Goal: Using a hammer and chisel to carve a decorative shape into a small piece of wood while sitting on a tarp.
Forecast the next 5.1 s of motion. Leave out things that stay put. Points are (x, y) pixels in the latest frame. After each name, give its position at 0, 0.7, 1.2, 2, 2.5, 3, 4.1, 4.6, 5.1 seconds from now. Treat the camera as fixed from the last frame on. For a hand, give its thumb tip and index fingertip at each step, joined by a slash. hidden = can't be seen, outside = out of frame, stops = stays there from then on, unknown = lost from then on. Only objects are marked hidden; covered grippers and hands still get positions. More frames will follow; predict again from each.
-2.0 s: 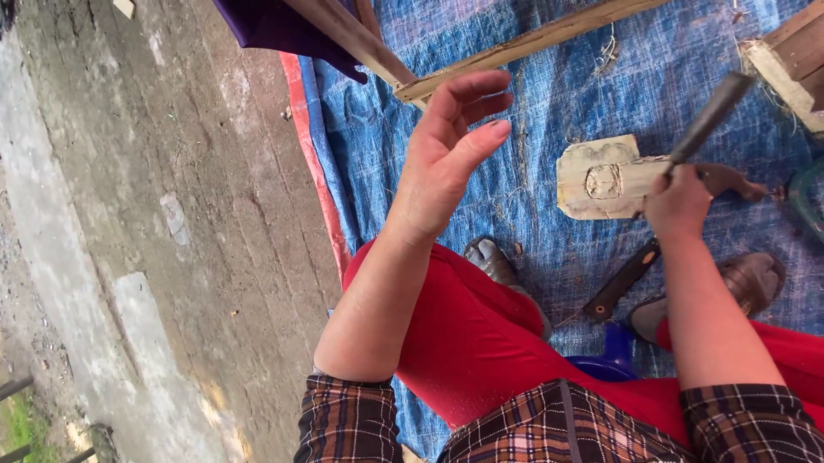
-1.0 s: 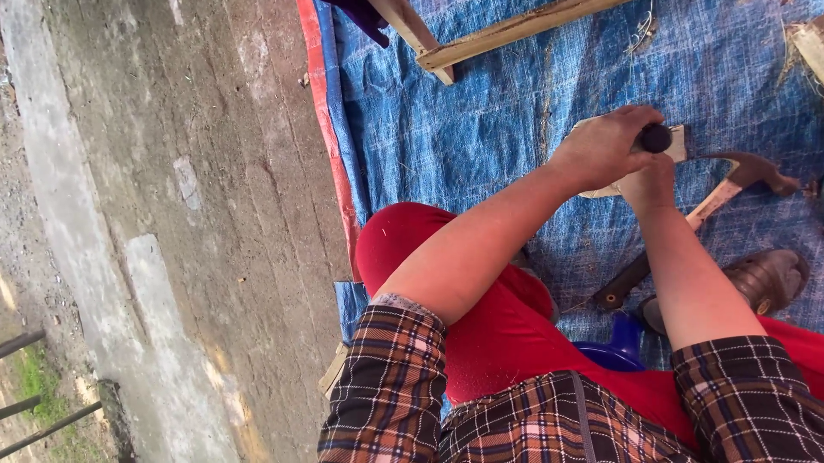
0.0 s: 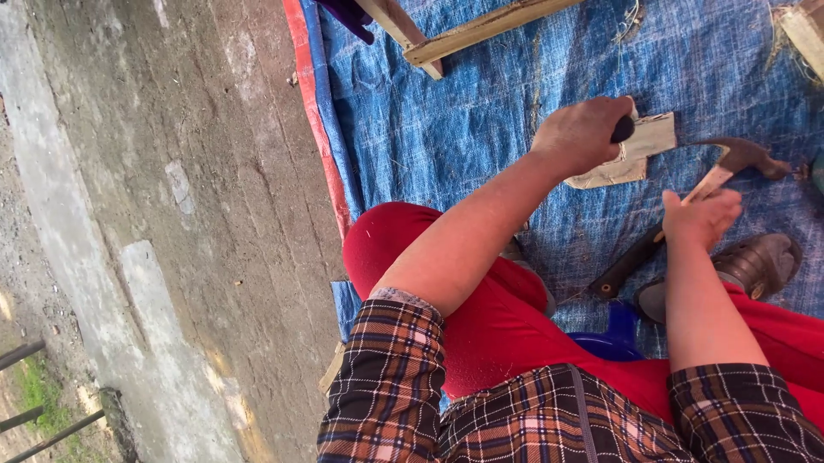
claw hammer with black grip: (693, 199) (761, 190) (712, 213) (685, 210) (709, 217) (705, 216) (681, 222) stops
left hand: (613, 150)/(623, 120) (624, 151)/(620, 126) (615, 150)/(616, 122) (613, 149)/(613, 129) (613, 150)/(612, 123) (612, 152)/(613, 123) (615, 154)/(614, 135) (616, 155)/(613, 144) (617, 157)/(612, 142)
right hand: (671, 191)/(719, 194) (735, 179)/(727, 167) (687, 211)/(687, 201) (661, 210)/(668, 202) (679, 212)/(679, 207) (673, 211)/(674, 207) (653, 224)/(672, 211) stops

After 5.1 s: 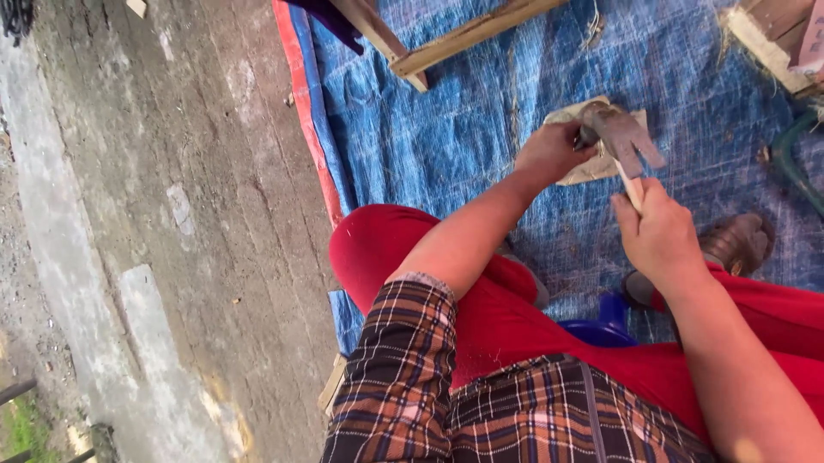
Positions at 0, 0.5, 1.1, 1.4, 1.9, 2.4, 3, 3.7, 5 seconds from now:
dark metal chisel: (585, 136) (589, 135) (588, 139) (593, 140) (591, 138) (591, 134) (591, 140) (582, 145) (562, 151)
claw hammer with black grip: (636, 195) (641, 191) (637, 197) (647, 196) (678, 198) (664, 208) (669, 196) (639, 194) (644, 195)
left hand: (591, 151)/(586, 138) (595, 152)/(586, 142) (594, 157)/(590, 128) (591, 162)/(597, 137) (587, 161)/(595, 133) (589, 158)/(592, 131) (590, 164)/(595, 137) (593, 167)/(583, 144) (575, 171)/(564, 152)
right hand: (620, 203)/(635, 192) (625, 200)/(641, 192) (620, 203)/(640, 196) (629, 203)/(643, 194) (654, 203)/(677, 216) (639, 205)/(653, 198) (646, 204)/(668, 210) (616, 204)/(638, 197) (626, 206)/(642, 194)

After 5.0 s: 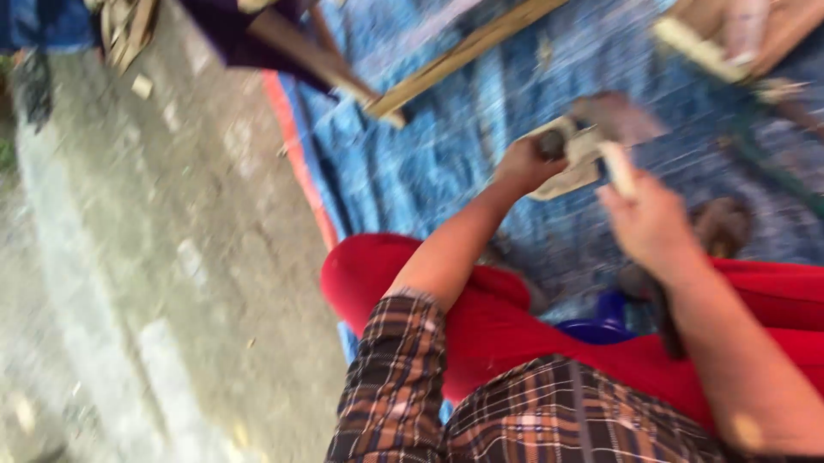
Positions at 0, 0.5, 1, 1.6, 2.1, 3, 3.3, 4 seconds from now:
dark metal chisel: (548, 145) (572, 138) (579, 137) (583, 138) (587, 140) (593, 147) (591, 145) (575, 136)
claw hammer with black grip: (624, 183) (663, 188) (671, 188) (656, 212) (652, 193) (682, 181) (635, 196) (679, 188)
small flat carved wood piece: (561, 161) (561, 161) (561, 161) (561, 161) (561, 161) (561, 161) (561, 161) (562, 135)
left hand: (562, 164)/(551, 147) (578, 160)/(576, 137) (583, 158)/(583, 138) (586, 160)/(586, 136) (587, 163)/(588, 136) (592, 165)/(592, 147) (591, 164)/(592, 145) (561, 155)/(578, 137)
right hand: (608, 195)/(623, 182) (637, 190)/(642, 191) (641, 194)/(648, 194) (634, 214)/(645, 198) (632, 199)/(639, 200) (660, 188)/(661, 191) (620, 204)/(634, 199) (659, 191)/(660, 197)

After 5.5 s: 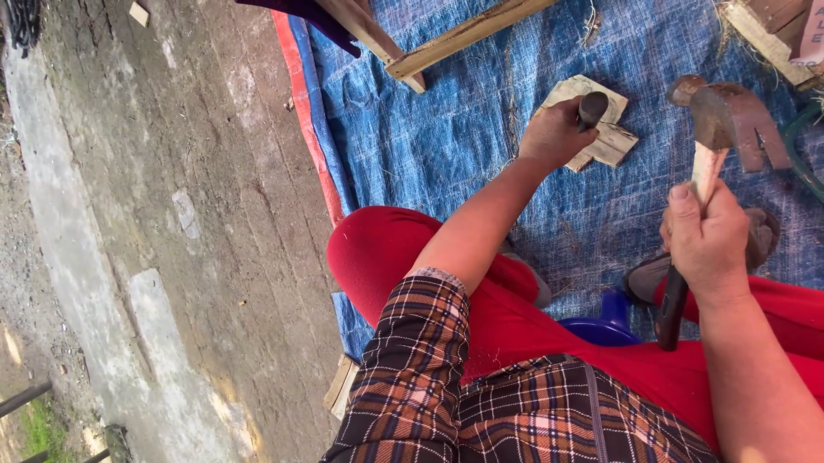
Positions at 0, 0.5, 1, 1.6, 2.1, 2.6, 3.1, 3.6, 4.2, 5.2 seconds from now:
dark metal chisel: (590, 111) (592, 114) (579, 115) (573, 113) (588, 121) (586, 123) (593, 125) (588, 112) (592, 114) (595, 128)
claw hammer with black grip: (700, 188) (695, 189) (695, 187) (692, 188) (645, 182) (629, 181) (645, 180) (672, 181) (681, 187) (658, 176)
left hand: (591, 131)/(594, 107) (593, 135)/(596, 113) (598, 128)/(578, 122) (595, 126)/(576, 118) (600, 136)/(591, 121) (598, 142)/(595, 117) (596, 144)/(596, 120) (594, 138)/(586, 124) (597, 139)/(589, 129) (599, 149)/(597, 122)
right hand: (678, 190)/(677, 199) (672, 191)/(670, 199) (672, 190)/(670, 197) (669, 189)/(670, 196) (637, 192)/(645, 193) (622, 190)/(631, 194) (639, 187)/(633, 189) (667, 186)/(651, 196) (677, 187)/(656, 201) (653, 182)/(639, 197)

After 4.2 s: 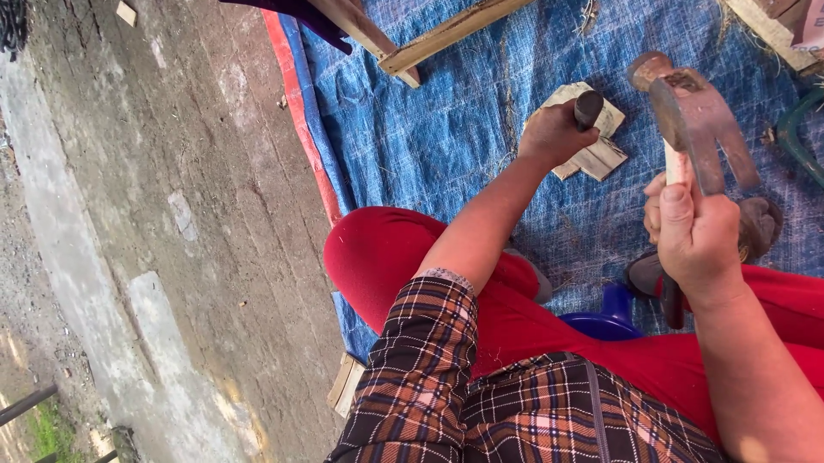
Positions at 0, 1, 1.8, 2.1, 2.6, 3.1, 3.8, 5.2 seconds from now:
dark metal chisel: (586, 109) (590, 123) (593, 126) (590, 123) (586, 124) stops
claw hammer with black grip: (677, 183) (654, 172) (655, 190) (655, 177) (656, 174) (634, 184) (664, 183) (640, 187)
right hand: (672, 184)/(652, 197) (649, 179)/(635, 193) (651, 200)/(637, 192) (651, 186)/(631, 204) (654, 184)/(637, 199) (634, 196)/(624, 196) (657, 191)/(638, 200) (636, 199)/(624, 197)

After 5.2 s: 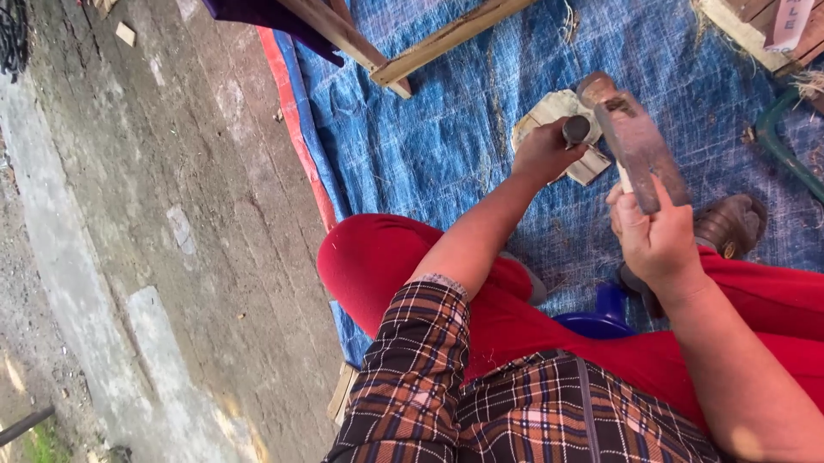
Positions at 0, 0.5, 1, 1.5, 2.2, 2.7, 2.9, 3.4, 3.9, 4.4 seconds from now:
dark metal chisel: (573, 131) (575, 129) (572, 130) (570, 130) (569, 126) (564, 118) (568, 119) (561, 119) (562, 124) (574, 125)
claw hammer with black grip: (630, 188) (627, 183) (612, 184) (611, 181) (595, 247) (632, 220) (629, 220) (626, 224) (630, 223) (670, 196)
left hand: (582, 149)/(581, 130) (581, 150)/(580, 133) (578, 153)/(576, 146) (578, 151)/(572, 141) (577, 152)/(568, 136) (579, 142)/(563, 132) (586, 142)/(566, 137) (586, 135)/(562, 135) (590, 136)/(566, 125) (591, 140)/(581, 122)
right hand: (626, 200)/(614, 197) (626, 194)/(615, 197) (608, 191)/(602, 203) (607, 186)/(600, 204) (584, 213)/(573, 229) (632, 188)/(624, 200) (625, 189)/(621, 200) (621, 192)/(617, 203) (624, 191)/(621, 203) (666, 199)/(643, 187)

